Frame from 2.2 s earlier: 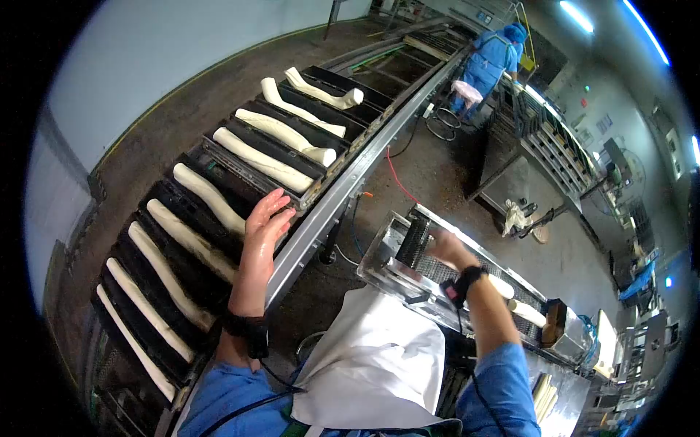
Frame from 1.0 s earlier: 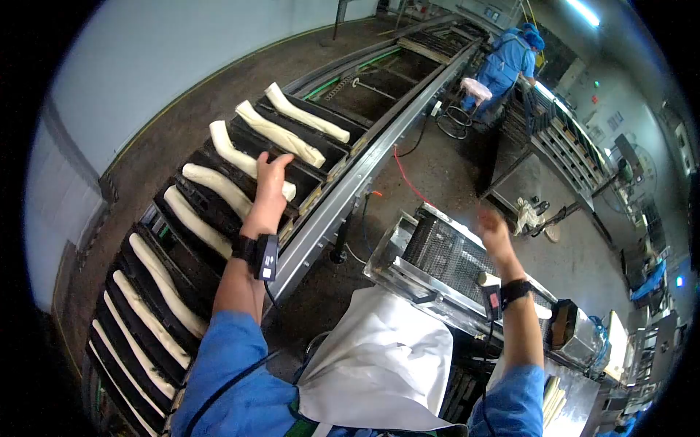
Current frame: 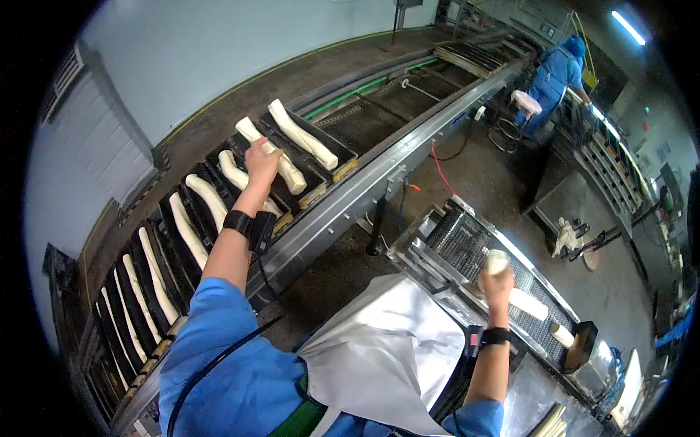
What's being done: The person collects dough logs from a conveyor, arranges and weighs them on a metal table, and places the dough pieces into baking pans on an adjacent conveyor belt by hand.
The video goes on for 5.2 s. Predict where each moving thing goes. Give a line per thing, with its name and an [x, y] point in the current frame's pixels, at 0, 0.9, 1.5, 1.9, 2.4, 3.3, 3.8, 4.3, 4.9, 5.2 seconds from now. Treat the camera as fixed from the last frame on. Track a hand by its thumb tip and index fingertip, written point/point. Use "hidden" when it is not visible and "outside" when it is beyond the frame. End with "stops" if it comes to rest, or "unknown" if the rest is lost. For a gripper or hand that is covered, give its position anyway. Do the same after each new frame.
twisted dough log: [271, 156] [228, 248] [228, 248] [228, 248] hidden hidden hidden hidden hidden hidden
pale dough log: [303, 137] [271, 160] [267, 226] [267, 226] hidden hidden hidden hidden hidden hidden
pale dough log: [509, 286] [520, 430] stops
pale dough log: [562, 334] [562, 334] [535, 309] [530, 345] outside outside outside outside outside outside
pale dough log: hidden hidden hidden [560, 335] [560, 335] [540, 334] [523, 377] [489, 424] stops
left hand: [279, 151]/[262, 143] [271, 169]/[267, 166] [336, 198]/[342, 176] [363, 204]/[375, 193] [368, 201]/[375, 190] [367, 203]/[374, 191] [365, 197]/[372, 187] [466, 327]/[479, 332] [458, 420]/outside [459, 423]/outside
right hand: [489, 273]/[498, 264] [532, 352]/[535, 348] [500, 294]/[507, 278] [536, 375]/[539, 372] [486, 422]/[498, 420] [518, 329]/[532, 319] [514, 395]/[521, 397] outside outside unknown

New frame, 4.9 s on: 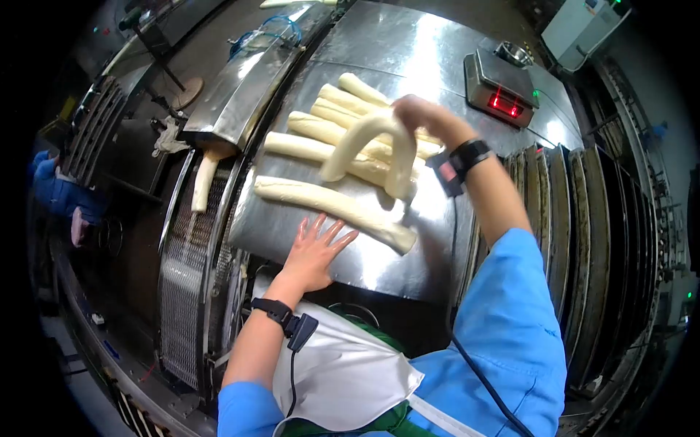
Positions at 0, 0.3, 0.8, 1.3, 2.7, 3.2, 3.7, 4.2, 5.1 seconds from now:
pale dough log: [377, 126] [493, 39] [509, 72] [405, 32] stops
pale dough log: [334, 208] [334, 208] [334, 208] [334, 208] [317, 183] [313, 188] [307, 194] stops
pale dough log: [205, 180] [205, 180] [205, 180] [205, 180] [205, 180] [177, 335] [205, 366] [325, 206] [296, 200]
pale dough log: hidden hidden hidden hidden [203, 203] [203, 203] [203, 203] [194, 236] [201, 279]
left hand: [330, 271]/[355, 234] [331, 273]/[358, 233] [332, 276]/[360, 237] [329, 275]/[359, 237] [244, 288]/[236, 259] [196, 369]/[179, 362] [204, 360]/[211, 349] [200, 296]/[171, 276] [202, 349]/[188, 343]
right hand: [397, 113]/[393, 118] [507, 38]/[502, 40] [489, 69]/[515, 70] [442, 56]/[463, 38] [321, 200]/[314, 151] [362, 221]/[368, 181] [250, 318]/[220, 289] [378, 240]/[396, 202] [349, 226]/[341, 177]

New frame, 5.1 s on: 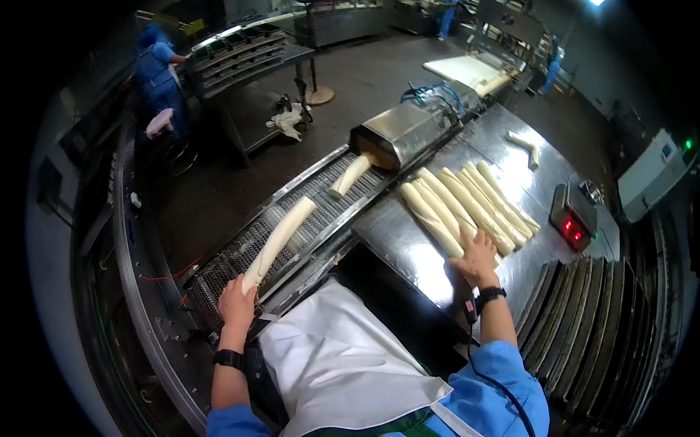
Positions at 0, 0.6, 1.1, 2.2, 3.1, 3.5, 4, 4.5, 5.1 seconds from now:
pale dough log: [443, 215] [443, 215] [443, 215] [443, 215] [432, 214] [427, 220] [147, 299] outside outside
pale dough log: [432, 222] [432, 222] [432, 222] [432, 222] [419, 225] [414, 233] [180, 244] [111, 353] [111, 353]
pale dough log: [279, 240] [255, 268] [230, 288] [425, 228] [419, 231] [412, 232] [179, 249] [139, 399] outside
pale dough log: [351, 175] [351, 175] [351, 175] [283, 223] [188, 298] [94, 381] [129, 418] outside hidden
pale dough log: hidden hidden hidden [356, 171] [356, 171] [356, 171] [356, 171] [356, 171] [207, 237]
left hand: [253, 290]/[241, 276] [232, 318]/[217, 305] [226, 325]/[225, 322] [264, 265]/[251, 249] [176, 290]/[185, 282] [98, 343]/[105, 338] [128, 377]/[134, 398] [149, 400]/[153, 417] [169, 426]/[153, 432]
right hand: [451, 262]/[463, 225] [448, 262]/[465, 226] [447, 265]/[463, 228] [447, 278]/[469, 245] [433, 272]/[440, 250] [423, 267]/[431, 248] [190, 187]/[197, 197] [155, 300]/[142, 282] [169, 247]/[168, 239]

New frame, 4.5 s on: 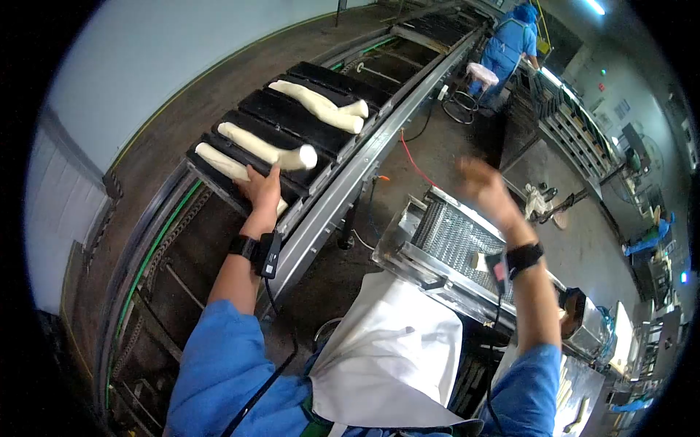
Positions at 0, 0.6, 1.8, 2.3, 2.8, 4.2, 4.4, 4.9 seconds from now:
pale dough log: [315, 105] [315, 105] [184, 230] [180, 265] [144, 279] hidden hidden hidden
pale dough log: [266, 147] [232, 191] [153, 326] [153, 326] [153, 326] hidden hidden hidden
pale dough log: [234, 172] [146, 356] [146, 356] [146, 356] [146, 356] hidden hidden hidden
pale dough log: [487, 263] [511, 225] [252, 162] [252, 162] [192, 223] hidden hidden hidden
pale dough log: hidden hidden [540, 292] [523, 283] [544, 319] [556, 391] stops
pale dough log: hidden hidden hidden [563, 306] [563, 306] [563, 306] [556, 295] [547, 330]
left hand: [275, 164]/[245, 167] [261, 202]/[236, 176] [199, 222]/[190, 217] [169, 229]/[156, 222] [196, 236]/[194, 217] [352, 208]/[358, 194] stops
right hand: [462, 193]/[462, 165] [512, 199]/[514, 195] [503, 269]/[508, 256] [484, 278]/[489, 261] [563, 353]/[561, 349] [511, 295]/[528, 282] [499, 277]/[506, 266] [539, 355]/[543, 356]

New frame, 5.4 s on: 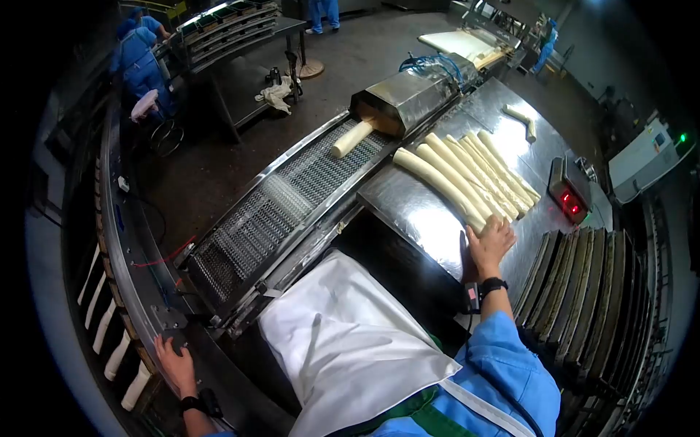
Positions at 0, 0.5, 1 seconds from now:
pale dough log: [440, 186] [429, 173] [429, 173]
right hand: [469, 230]/[497, 213] [457, 206]/[473, 172] [455, 213]/[472, 180]

